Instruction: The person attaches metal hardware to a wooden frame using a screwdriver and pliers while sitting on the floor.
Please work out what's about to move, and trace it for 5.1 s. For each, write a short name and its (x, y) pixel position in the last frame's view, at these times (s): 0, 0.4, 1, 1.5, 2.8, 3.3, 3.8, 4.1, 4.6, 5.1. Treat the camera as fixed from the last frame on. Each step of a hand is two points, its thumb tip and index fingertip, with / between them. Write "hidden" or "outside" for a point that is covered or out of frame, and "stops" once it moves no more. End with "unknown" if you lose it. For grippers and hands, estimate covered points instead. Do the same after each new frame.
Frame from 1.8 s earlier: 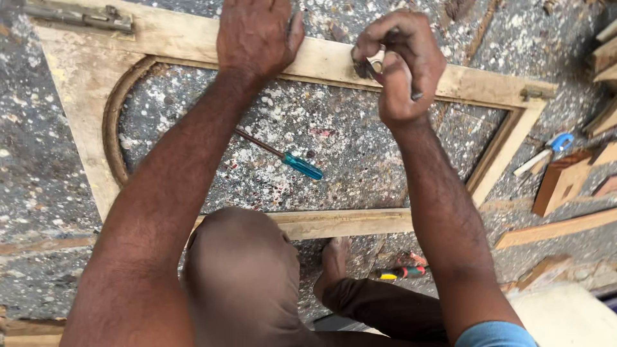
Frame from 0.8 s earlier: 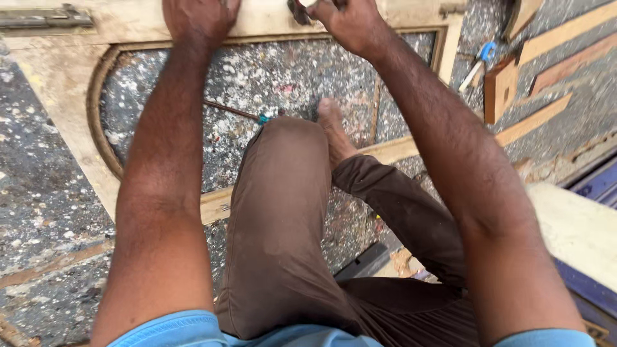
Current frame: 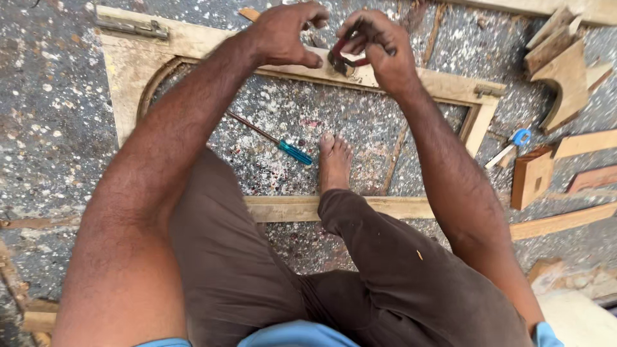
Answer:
red-handled pincer pliers: (345, 57) (368, 39) (362, 51) (347, 44) (351, 52) (355, 52) (349, 52) (359, 50) (385, 47) (404, 71)
left hand: (320, 64)/(324, 20) (368, 63)/(372, 48) (384, 42)/(378, 30) (369, 53)/(344, 42) (341, 28)/(372, 21) (347, 27)/(369, 30) (342, 28)/(357, 31) (356, 26)/(370, 31) (396, 29)/(418, 35) (357, 72)/(370, 92)
right hand: (375, 51)/(348, 32) (375, 42)/(351, 32) (361, 70)/(368, 20) (400, 41)/(396, 17) (383, 53)/(405, 28) (385, 58)/(393, 22) (390, 59)/(397, 20) (393, 62)/(402, 19) (431, 51)/(413, 17) (428, 96)/(428, 71)

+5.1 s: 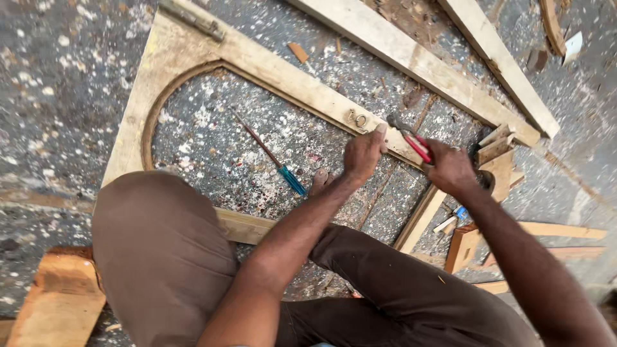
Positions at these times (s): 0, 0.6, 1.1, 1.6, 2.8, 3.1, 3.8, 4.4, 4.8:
red-handled pincer pliers: (413, 141) (349, 173) (357, 176) stops
teal-handled screwdriver: (272, 158) (281, 153) (347, 154) (413, 128) (360, 107) (359, 104) (387, 118) hidden hidden
left hand: (382, 130)/(382, 149) (299, 174)/(299, 168) (355, 167)/(357, 150) (376, 137)/(381, 122) (348, 115)/(352, 112) (347, 115)/(349, 113) (350, 118)/(352, 115) (386, 124)/(381, 124) (392, 121)/(392, 122)
right hand: (422, 165)/(425, 147) (354, 192)/(352, 190) (371, 185)/(375, 167) (444, 126)/(454, 115) unknown

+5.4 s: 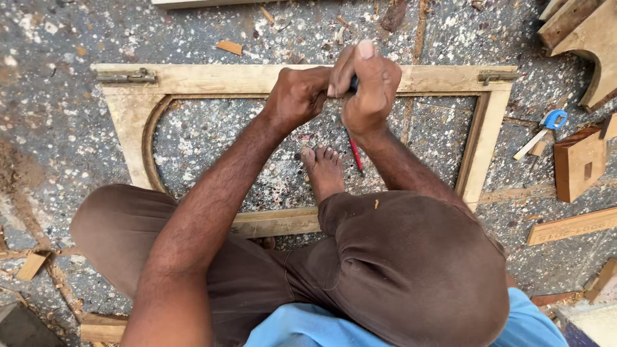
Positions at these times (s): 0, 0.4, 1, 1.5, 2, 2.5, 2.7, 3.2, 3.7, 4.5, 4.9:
teal-handled screwdriver: (351, 85) (340, 92) (351, 81) (365, 75) (344, 87) (338, 82) (339, 80) (354, 74) (343, 85) (343, 84) (331, 76)
left hand: (331, 75)/(335, 85) (328, 84)/(331, 89) (331, 69)/(331, 75) (342, 69)/(341, 79) (339, 84)/(343, 81) (334, 82)/(336, 82) (340, 81)/(338, 79) (351, 73)/(356, 60) (347, 86)/(351, 69) (341, 83)/(343, 73) (334, 78)/(333, 73)
right hand: (368, 54)/(345, 85) (332, 43)/(331, 86) (356, 49)/(350, 81) (385, 41)/(367, 84) (370, 62)/(350, 90) (351, 58)/(338, 88) (366, 46)/(342, 74) (393, 38)/(363, 68) (369, 49)/(351, 74) (352, 53)/(344, 81) (348, 38)/(329, 67)

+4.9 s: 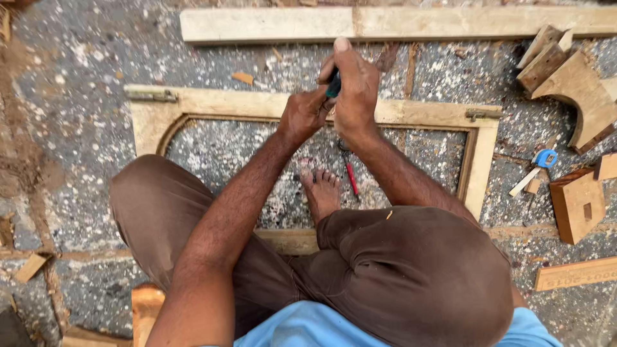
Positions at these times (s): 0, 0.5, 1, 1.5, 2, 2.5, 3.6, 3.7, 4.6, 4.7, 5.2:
teal-handled screwdriver: (332, 91) (333, 88) (336, 80) (333, 91) (327, 89) (331, 86) (331, 109) (331, 111) (367, 120) (367, 119) (371, 113)
left hand: (335, 97)/(333, 93) (334, 94)/(331, 93) (323, 103)/(328, 96) (334, 98)/(332, 96) (325, 93)/(329, 91) (327, 104)/(320, 104) (340, 117)/(337, 109) (344, 108)/(348, 110) (341, 121)/(352, 118) stops
right hand: (347, 50)/(330, 77) (345, 49)/(329, 77) (349, 55)/(339, 53) (351, 52)/(339, 79) (345, 51)/(324, 76) (339, 50)/(323, 77) (316, 84)/(320, 113) (314, 87)/(320, 106) (348, 124)/(358, 126) (350, 123)/(362, 122) (357, 114)/(368, 103)

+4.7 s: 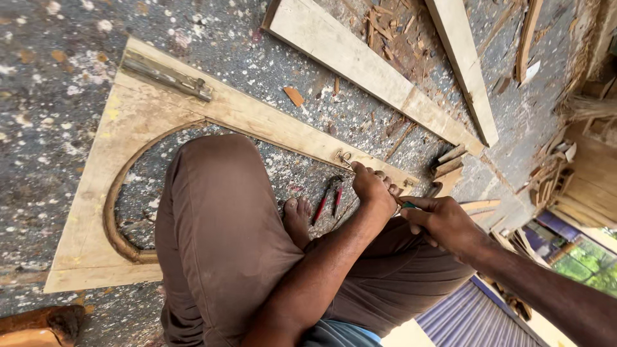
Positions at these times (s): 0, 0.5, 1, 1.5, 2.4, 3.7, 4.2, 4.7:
teal-handled screwdriver: (401, 201) (405, 198) (401, 195) (404, 198) (405, 194) (408, 193) (412, 203) (411, 211)
left hand: (353, 164)/(371, 177) (353, 159)/(371, 171) (349, 160)/(369, 173) (351, 159)/(371, 169) (350, 153)/(371, 163) (353, 158)/(376, 164) (353, 159)/(370, 167) (364, 169)/(387, 174)
right hand: (406, 213)/(401, 206) (417, 212)/(413, 194) (418, 225)/(406, 196) (420, 208)/(411, 198) (421, 215)/(419, 193) (434, 222)/(426, 199) (429, 223)/(421, 202) (424, 232)/(420, 203)

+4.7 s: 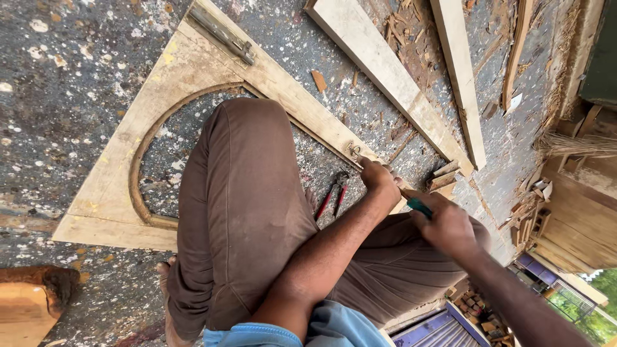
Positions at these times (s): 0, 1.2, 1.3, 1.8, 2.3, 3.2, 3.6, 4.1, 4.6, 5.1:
teal-handled screwdriver: (405, 197) (409, 189) (410, 186) (409, 189) (411, 191) (405, 184) (405, 181) (408, 185) (407, 186) (405, 189)
left hand: (361, 158)/(382, 164) (356, 151)/(373, 158) (355, 152)/(372, 158) (354, 155)/(373, 160) (360, 150)/(372, 157) (383, 147)/(391, 152) (380, 143)/(388, 151) (379, 142)/(386, 153) (376, 144)/(383, 154) (374, 142)/(378, 154)
right hand: (418, 214)/(414, 187) (425, 207)/(423, 182) (425, 211)/(422, 190) (425, 207)/(417, 188) (422, 222)/(420, 199) (422, 215)/(415, 188) (422, 220)/(414, 186) (431, 215)/(418, 191) (436, 222)/(417, 191) (426, 222)/(421, 194)

